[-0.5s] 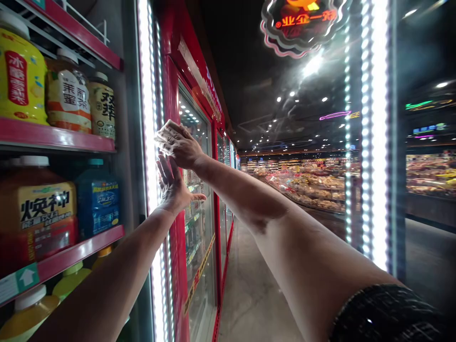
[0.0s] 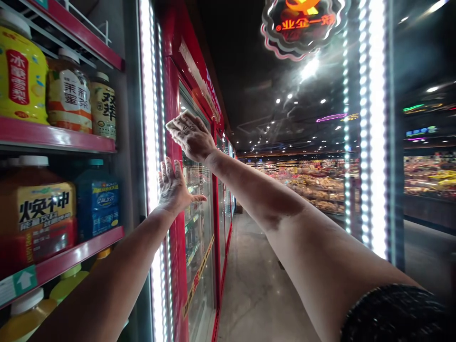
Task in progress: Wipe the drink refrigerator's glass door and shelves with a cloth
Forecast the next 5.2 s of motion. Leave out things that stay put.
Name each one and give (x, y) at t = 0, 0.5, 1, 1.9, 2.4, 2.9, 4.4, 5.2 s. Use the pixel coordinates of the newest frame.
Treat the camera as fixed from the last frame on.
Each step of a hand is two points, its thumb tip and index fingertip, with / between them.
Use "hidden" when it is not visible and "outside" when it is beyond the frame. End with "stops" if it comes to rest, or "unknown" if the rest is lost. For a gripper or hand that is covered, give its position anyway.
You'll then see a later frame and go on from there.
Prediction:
folded beige cloth: (180, 124) (187, 127) (207, 126) (227, 128) (244, 131) (270, 123) (332, 132) (352, 121)
left hand: (203, 196)/(175, 159) (204, 196)/(176, 155) (208, 195)/(190, 155) (221, 175)/(198, 151) (223, 175)/(198, 152) (220, 170)/(199, 152) (230, 161)/(214, 143) (230, 161)/(216, 143)
right hand: (179, 140)/(161, 126) (190, 144)/(172, 125) (204, 144)/(190, 130) (225, 149)/(212, 136) (242, 148)/(231, 135) (259, 142)/(249, 126) (317, 142)/(312, 125) (330, 134)/(331, 118)

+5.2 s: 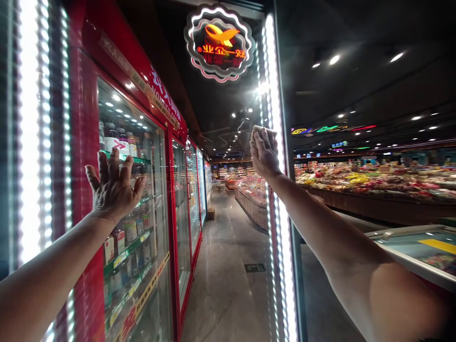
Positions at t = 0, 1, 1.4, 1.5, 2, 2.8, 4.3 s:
folded beige cloth: (264, 139) (233, 137) (222, 136) (225, 130) (206, 129) (181, 129) (128, 126)
left hand: (143, 176)/(132, 155) (143, 176)/(132, 156) (145, 178)/(133, 154) (145, 178)/(134, 153) (148, 176)/(141, 157) (144, 173)/(142, 152) (121, 169)/(103, 141)
right hand: (250, 148)/(251, 135) (225, 146)/(220, 132) (213, 146)/(207, 131) (213, 143)/(208, 129) (199, 143)/(193, 127) (177, 144)/(167, 128) (122, 144)/(109, 126)

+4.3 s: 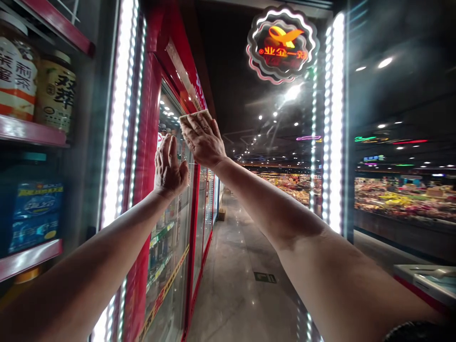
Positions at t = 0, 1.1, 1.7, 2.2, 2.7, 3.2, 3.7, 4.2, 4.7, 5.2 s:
folded beige cloth: (195, 123) (170, 111) (154, 113) (153, 103) (181, 103) (205, 104) (224, 115) (253, 117) (265, 124) (270, 137)
left hand: (186, 162)/(176, 134) (182, 164)/(165, 143) (174, 170)/(173, 174) (178, 172)/(177, 160) (183, 169)/(175, 143) (183, 169)/(179, 145) stops
right hand: (188, 139)/(179, 122) (163, 129)/(154, 117) (149, 128)/(140, 122) (145, 119)/(142, 121) (173, 116)/(162, 96) (194, 122)/(187, 107) (216, 131)/(209, 114) (239, 133)/(232, 117) (254, 139)/(247, 125) (263, 147)/(258, 132)

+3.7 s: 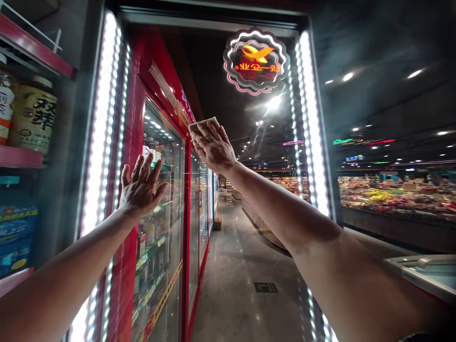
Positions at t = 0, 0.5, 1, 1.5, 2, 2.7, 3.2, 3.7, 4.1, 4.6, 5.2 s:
folded beige cloth: (204, 129) (231, 130) (242, 135) (249, 146) (282, 148) (279, 145) (289, 129) (278, 127) (266, 126) (249, 130) (239, 122)
right hand: (198, 143)/(190, 129) (219, 145)/(212, 130) (234, 150)/(227, 136) (244, 156)/(238, 142) (268, 156)/(266, 142) (272, 151)/(268, 139) (275, 134)/(273, 122) (267, 135)/(263, 122) (259, 135)/(255, 124) (244, 140)/(236, 130) (231, 132)/(227, 120)

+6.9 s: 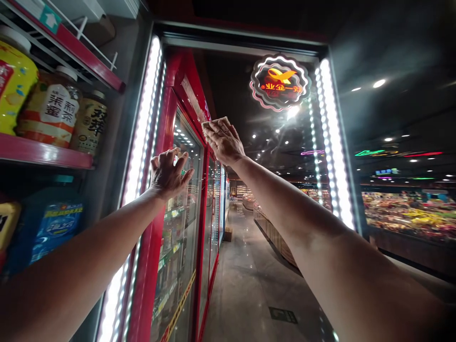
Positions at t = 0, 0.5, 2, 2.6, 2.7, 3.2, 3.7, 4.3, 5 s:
folded beige cloth: (215, 127) (204, 120) (186, 115) (220, 113) (212, 119) (234, 125) (272, 123) (287, 128) (300, 133)
left hand: (193, 170)/(188, 155) (186, 168)/(185, 153) (185, 167)/(179, 144) (185, 166)/(180, 148) (186, 166)/(180, 148) (186, 166)/(180, 148) (194, 163)/(180, 149) (198, 158)/(187, 142) (201, 158)/(190, 143)
right hand: (208, 137)/(202, 126) (193, 134)/(188, 122) (178, 125)/(175, 111) (207, 126)/(204, 112) (205, 132)/(200, 119) (225, 137)/(222, 124) (257, 133)/(256, 120) (278, 137)/(274, 124) (294, 139)/(291, 127)

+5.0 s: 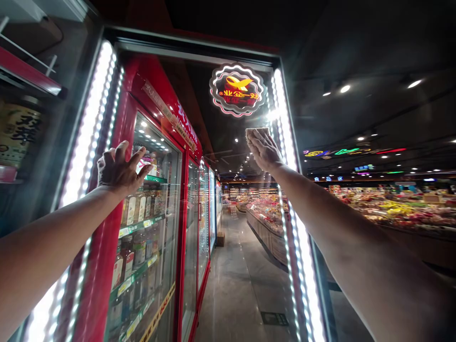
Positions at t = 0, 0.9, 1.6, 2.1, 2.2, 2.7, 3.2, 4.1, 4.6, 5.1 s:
folded beige cloth: (257, 136) (271, 131) (243, 130) (257, 124) (268, 122) (263, 120) (239, 119) (232, 114) (210, 113) (195, 114)
left hand: (153, 165)/(144, 149) (152, 166)/(145, 150) (150, 166)/(144, 150) (149, 165)/(143, 150) (149, 165)/(143, 150) (149, 165)/(145, 151) (150, 165)/(145, 151) (150, 164)/(139, 146) (144, 162)/(138, 147) (142, 163)/(139, 148)
right hand: (252, 142)/(250, 130) (256, 132)/(257, 122) (239, 138)/(234, 128) (248, 130)/(245, 123) (254, 125)/(254, 118) (251, 125)/(252, 117) (234, 123)/(233, 114) (218, 121)/(217, 112) (204, 121)/(202, 113) (190, 124)/(185, 117)

